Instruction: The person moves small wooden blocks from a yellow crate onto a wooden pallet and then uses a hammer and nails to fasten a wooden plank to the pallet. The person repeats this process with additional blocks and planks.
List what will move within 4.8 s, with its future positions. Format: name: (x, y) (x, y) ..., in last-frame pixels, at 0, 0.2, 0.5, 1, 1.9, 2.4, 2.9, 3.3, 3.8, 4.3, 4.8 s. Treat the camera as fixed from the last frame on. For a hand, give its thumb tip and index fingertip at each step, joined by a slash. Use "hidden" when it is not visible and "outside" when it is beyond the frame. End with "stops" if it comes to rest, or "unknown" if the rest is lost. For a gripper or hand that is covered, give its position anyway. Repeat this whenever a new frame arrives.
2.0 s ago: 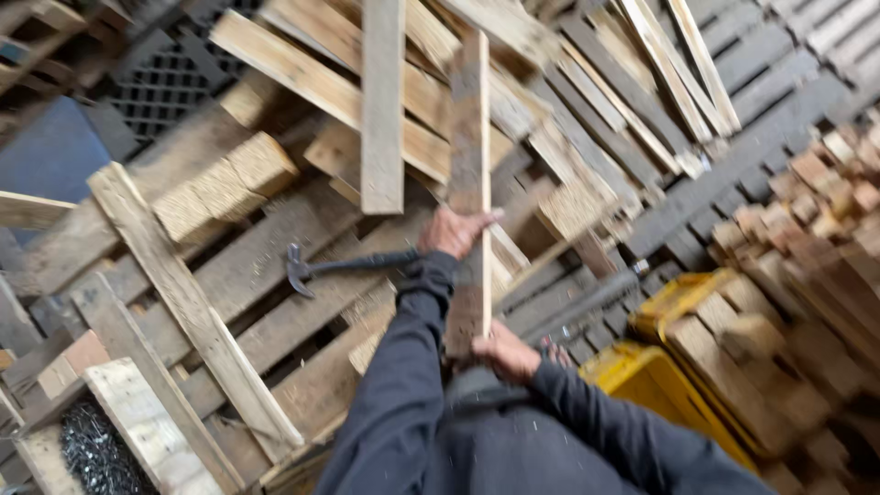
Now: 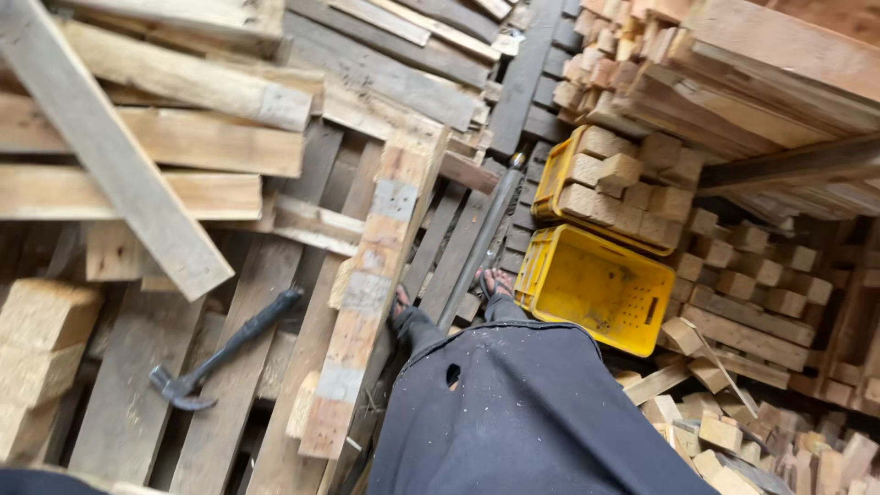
wooden plank with grey patches: (369, 286) (369, 286) (369, 286) (369, 286) (369, 286) (369, 286) (369, 286) (398, 198) (401, 197) (401, 193) (367, 260)
right hand: (659, 249)/(644, 234) (671, 249)/(659, 234) (606, 223)/(601, 211) (621, 272)/(621, 252) (585, 260)/(593, 228) (582, 169)/(599, 121) (496, 139)/(505, 88) (419, 221)/(438, 157) (415, 208)/(426, 160) (407, 208)/(424, 161) (409, 197)/(423, 149)

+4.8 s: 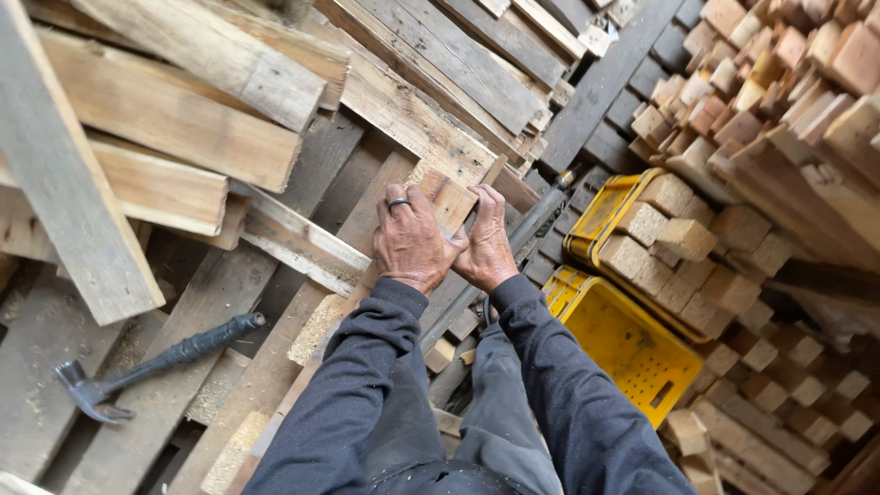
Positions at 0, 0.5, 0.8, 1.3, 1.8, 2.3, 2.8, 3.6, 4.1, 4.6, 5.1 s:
wooden plank with grey patches: (364, 289) (345, 337) stops
claw hammer with black grip: (162, 362) (162, 362) (138, 348) (150, 359) (518, 279) (507, 277) (545, 258) outside outside outside (630, 201)
handful of metal nails: hidden (281, 331) (158, 413) (83, 469) (384, 279) (421, 197) (436, 195) (399, 175) (399, 170) (384, 170) (377, 177)
left hand: (465, 233)/(416, 194) (269, 329)/(259, 312) (138, 410)/(133, 403) (59, 468)/(94, 462) (403, 273)/(408, 270) (446, 195)/(441, 188) (458, 193)/(454, 185) (405, 176)/(402, 163) (396, 171)/(400, 154) (389, 167)/(382, 151) (381, 160)/(386, 163)
right hand: (436, 233)/(471, 179) (391, 331)/(381, 307) (213, 327)/(194, 308) (217, 355)/(216, 325) (498, 351)/(502, 344) (510, 327)/(509, 332) (539, 325)/(538, 332) (777, 398)/(668, 331) outside (871, 308)/(815, 310) (602, 281)/(590, 303)

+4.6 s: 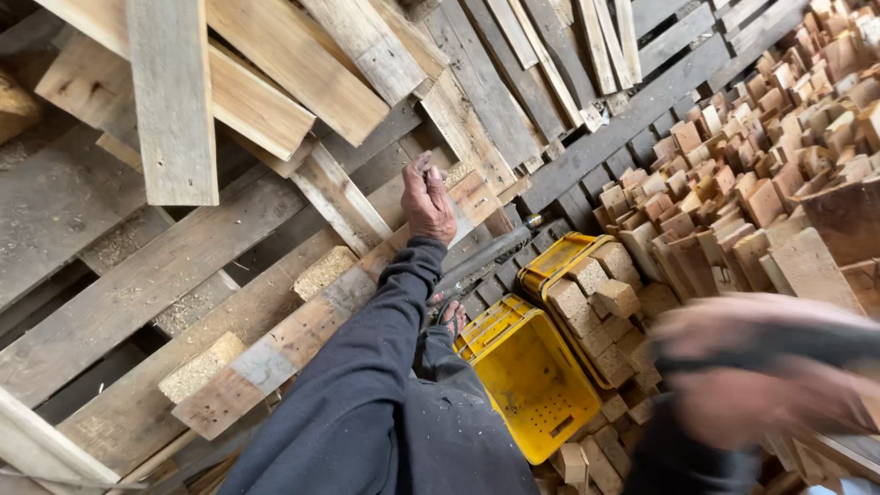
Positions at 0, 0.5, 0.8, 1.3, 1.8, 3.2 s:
claw hammer with black grip: (811, 344) (613, 252) (544, 276) (488, 268) (483, 278) (487, 288)
handful of metal nails: (425, 169) (418, 172) (419, 165) (415, 196) (432, 219) (433, 198)
left hand: (431, 168)/(428, 154) (428, 161)/(429, 165) (430, 160)/(430, 157) (401, 170)/(409, 167) (420, 195)/(426, 197) (453, 198)/(447, 194)
right hand: (738, 357)/(707, 354) (574, 305)/(559, 320) (514, 285)/(520, 295) (484, 306)/(483, 314) (474, 312)/(469, 319) (479, 323)/(477, 329)

